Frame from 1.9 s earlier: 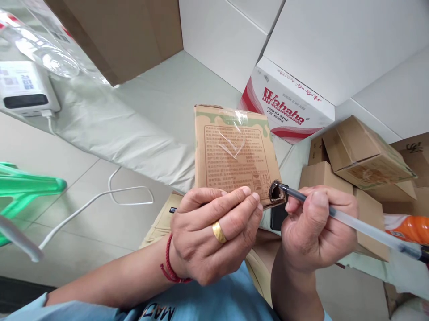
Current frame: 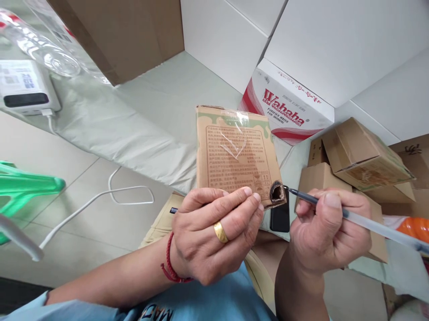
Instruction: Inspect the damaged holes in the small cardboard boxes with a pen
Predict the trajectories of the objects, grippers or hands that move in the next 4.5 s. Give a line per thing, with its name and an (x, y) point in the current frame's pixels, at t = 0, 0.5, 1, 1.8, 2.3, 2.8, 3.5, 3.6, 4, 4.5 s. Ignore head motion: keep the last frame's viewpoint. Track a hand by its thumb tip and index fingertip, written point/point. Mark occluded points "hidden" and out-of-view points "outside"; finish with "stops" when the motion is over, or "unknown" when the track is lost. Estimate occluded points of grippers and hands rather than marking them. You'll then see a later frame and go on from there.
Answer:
small coconut-print cardboard box with corner hole: (238, 159) (238, 158) (237, 158) hidden hidden (238, 158) (241, 159) (242, 160) (239, 167) (243, 168)
black pen with translucent barrel: (360, 220) (354, 213) (359, 218) (361, 222) (292, 199) hidden hidden hidden hidden hidden
black smartphone: (280, 212) (280, 212) (280, 212) (280, 212) (280, 212) (282, 202) (287, 216) (293, 221) (313, 262) (312, 249)
right hand: (326, 192)/(310, 202) (321, 187)/(307, 200) (324, 188)/(309, 200) (325, 197)/(313, 207) (282, 193)/(282, 185) (272, 204)/(291, 197) (275, 221)/(291, 212) (276, 226)/(295, 212) (257, 260)/(311, 227) (268, 253)/(315, 226)

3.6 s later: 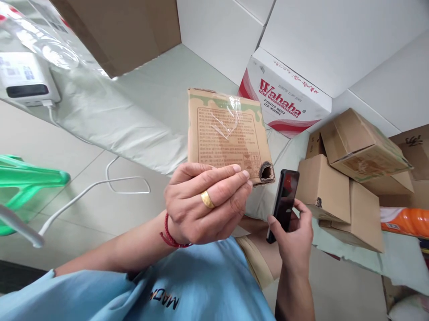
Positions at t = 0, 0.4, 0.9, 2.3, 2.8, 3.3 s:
small coconut-print cardboard box with corner hole: (229, 141) (225, 150) (228, 150) (211, 129) (179, 108) (168, 97)
black smartphone: (283, 205) (285, 223) (292, 220) (274, 193) stops
right hand: (268, 213)/(289, 200) (243, 237)/(297, 206) (255, 232)/(303, 208) (224, 172)/(221, 170) (245, 180)/(241, 176) (260, 209)/(288, 200)

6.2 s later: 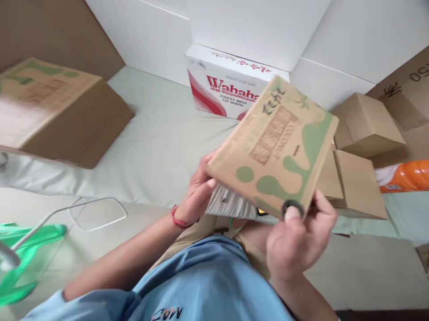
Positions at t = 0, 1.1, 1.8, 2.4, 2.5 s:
small coconut-print cardboard box marked 2422: (275, 150) (193, 169) (207, 171) (162, 188) (213, 175)
left hand: (216, 176)/(221, 152) (155, 188)/(163, 181) (167, 189)/(183, 188) (176, 179)/(202, 174) (173, 180)/(200, 172)
right hand: (293, 210)/(312, 188) (240, 197)/(236, 185) (256, 195)/(255, 188) unknown

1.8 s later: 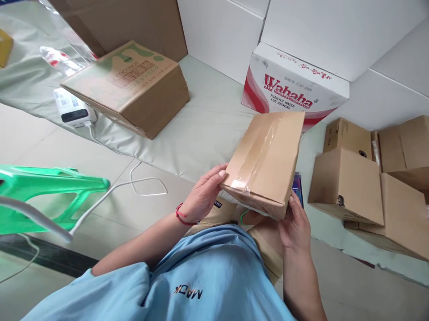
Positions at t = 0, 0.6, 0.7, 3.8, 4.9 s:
small coconut-print cardboard box marked 2422: (263, 162) (278, 167) (277, 168) (257, 148) (241, 157)
left hand: (228, 170)/(233, 173) (247, 163)/(260, 164) (240, 163)/(255, 162) (237, 199)/(241, 155) (230, 210)/(241, 188)

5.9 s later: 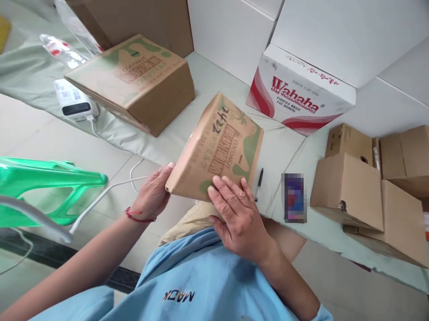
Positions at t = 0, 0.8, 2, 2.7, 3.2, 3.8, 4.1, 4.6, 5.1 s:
small coconut-print cardboard box marked 2422: (218, 152) (234, 168) (237, 152) stops
black pen with translucent barrel: (259, 185) hidden (278, 197) (288, 235) (296, 243) (295, 241) (303, 236) (298, 214) (309, 213)
left hand: (175, 162)/(187, 165) (211, 179)/(206, 155) (252, 212)/(264, 187) (255, 207)/(265, 182) stops
right hand: (213, 218)/(207, 188) (263, 187)/(266, 179) (272, 189)/(275, 194) (264, 217)/(265, 208) (260, 227)/(265, 220) (266, 224)/(269, 213) (273, 218)/(274, 211) (269, 201)/(268, 196) (281, 196)/(279, 197)

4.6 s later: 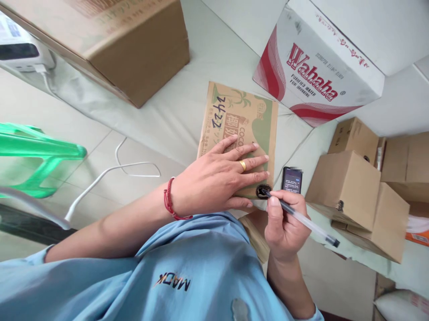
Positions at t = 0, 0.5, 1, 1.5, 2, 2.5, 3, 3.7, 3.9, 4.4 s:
black pen with translucent barrel: (301, 218) (313, 217) (299, 217) (307, 222) (314, 217) (274, 203) (271, 208) hidden hidden hidden
right hand: (270, 200)/(269, 194) (284, 196)/(281, 196) (269, 199)/(269, 194) (276, 204)/(272, 202) (285, 197)/(280, 197) (272, 196)/(269, 184) (272, 212)/(269, 202) (279, 213)/(282, 200) (295, 212)/(296, 203) (288, 214)/(288, 206)

